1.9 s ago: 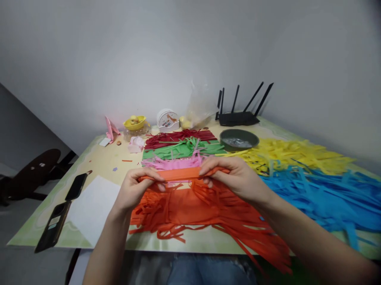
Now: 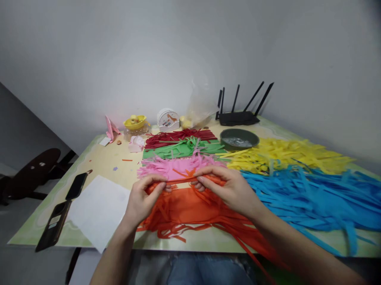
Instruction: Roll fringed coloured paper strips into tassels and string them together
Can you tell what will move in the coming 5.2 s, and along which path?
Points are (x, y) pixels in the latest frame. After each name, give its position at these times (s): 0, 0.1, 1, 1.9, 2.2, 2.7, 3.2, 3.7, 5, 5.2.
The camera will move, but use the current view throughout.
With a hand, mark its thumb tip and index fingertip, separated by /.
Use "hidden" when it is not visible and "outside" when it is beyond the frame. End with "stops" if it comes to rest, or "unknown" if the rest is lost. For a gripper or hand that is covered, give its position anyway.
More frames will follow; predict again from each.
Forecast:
orange fringed paper sheet: (181, 180) (182, 180) (181, 189) (179, 173) (180, 164) (175, 169) (181, 174) (182, 175) (188, 195) (185, 196)
left hand: (165, 183)/(166, 182) (165, 184)/(168, 181) (172, 192)/(177, 188) (175, 173)/(180, 169) (177, 161)/(178, 159) (161, 158)/(161, 160) (170, 160)/(169, 161) (176, 162)/(177, 160) (186, 191)/(190, 190) (184, 188)/(185, 189)
right hand: (198, 178)/(193, 178) (198, 179)/(191, 178) (200, 186)/(189, 191) (184, 173)/(180, 175) (181, 159)/(180, 159) (225, 135)/(225, 133) (231, 140)/(233, 139) (228, 130)/(228, 131) (189, 183)/(191, 188) (187, 188)/(187, 187)

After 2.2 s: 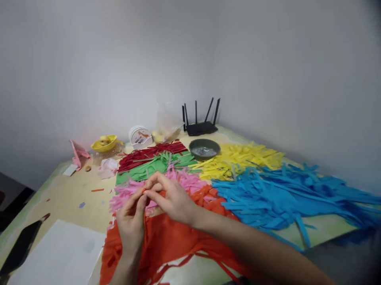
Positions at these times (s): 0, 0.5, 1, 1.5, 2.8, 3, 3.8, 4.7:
orange fringed paper sheet: (146, 199) (145, 202) (153, 206) (154, 207) (158, 240) (155, 242) (156, 246) (161, 255)
left hand: (144, 195)/(146, 191) (127, 192)/(130, 193) (139, 191)/(140, 191) (145, 192)/(147, 189) (156, 234)/(160, 231) (153, 231)/(154, 231) (159, 246)/(156, 241) (156, 244)/(158, 245)
right hand: (145, 195)/(144, 194) (192, 150)/(193, 148) (199, 154)/(200, 152) (193, 146)/(193, 147) (156, 226)/(160, 229) (154, 232)/(156, 229) (158, 232)/(161, 238) (158, 240)/(157, 241)

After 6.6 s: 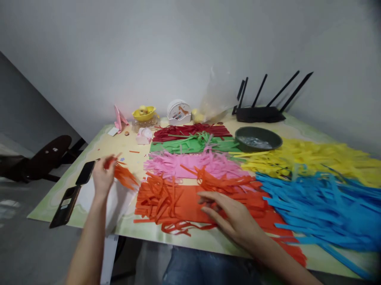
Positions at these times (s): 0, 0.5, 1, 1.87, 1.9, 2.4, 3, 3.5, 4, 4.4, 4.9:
orange fringed paper sheet: (124, 174) hidden hidden hidden hidden hidden (119, 154) stops
blue fringed paper sheet: (336, 206) (336, 206) (336, 206) outside outside (338, 180) (200, 97) (180, 169) (187, 158) (193, 171) (193, 176)
right hand: (204, 204)/(198, 195) outside outside outside outside outside outside (191, 171)/(193, 173) (198, 171)/(200, 167) (218, 172)/(210, 173) (252, 189)/(225, 192)

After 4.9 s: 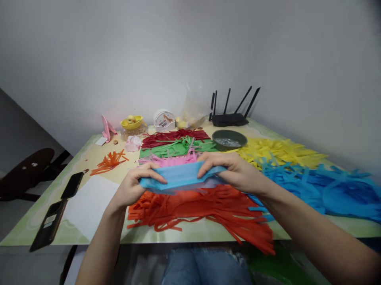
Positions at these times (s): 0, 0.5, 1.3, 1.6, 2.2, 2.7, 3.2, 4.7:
blue fringed paper sheet: (180, 175) (180, 172) (182, 176) (183, 179) (183, 184) (184, 183) (184, 183) (184, 189)
left hand: (156, 182)/(164, 186) (165, 177)/(163, 163) (172, 179)/(162, 184) (164, 181)/(168, 181) (160, 192)/(169, 193) (166, 189)/(167, 183) (165, 186)/(170, 186) (172, 193)/(179, 188)
right hand: (220, 175)/(202, 180) (201, 171)/(194, 167) (199, 171)/(207, 176) (207, 178)/(199, 180) (212, 183)/(199, 188) (202, 180)/(198, 176) (204, 184)/(195, 184) (203, 190)/(192, 196)

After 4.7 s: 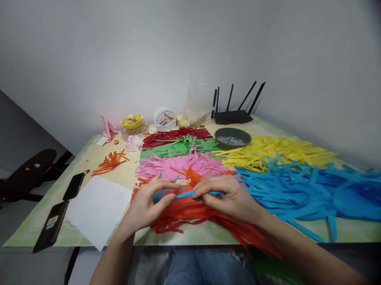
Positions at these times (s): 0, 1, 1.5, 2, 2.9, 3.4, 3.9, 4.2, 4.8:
blue fringed paper sheet: (185, 194) (158, 175) (160, 180) (165, 190) (179, 180) (180, 181) (180, 182) (178, 181) (163, 183)
left hand: (173, 197)/(180, 192) (163, 169)/(165, 165) (152, 160)/(152, 162) (160, 162)/(156, 164) (176, 169)/(176, 170) (176, 170)/(178, 171) (174, 168)/(173, 167) (175, 168)/(173, 167) (150, 175)/(149, 175)
right hand: (205, 194)/(193, 200) (170, 163)/(168, 170) (193, 137)/(192, 138) unknown

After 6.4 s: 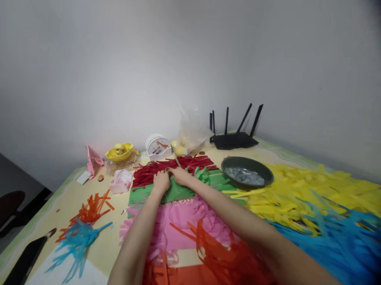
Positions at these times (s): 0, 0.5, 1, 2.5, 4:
dark red fringed paper sheet: (171, 166) (171, 166) (171, 166) (111, 145) (166, 255)
left hand: (170, 178)/(168, 175) (164, 177)/(164, 173) (165, 177)/(166, 178) (96, 133)/(98, 130) outside/(139, 268)

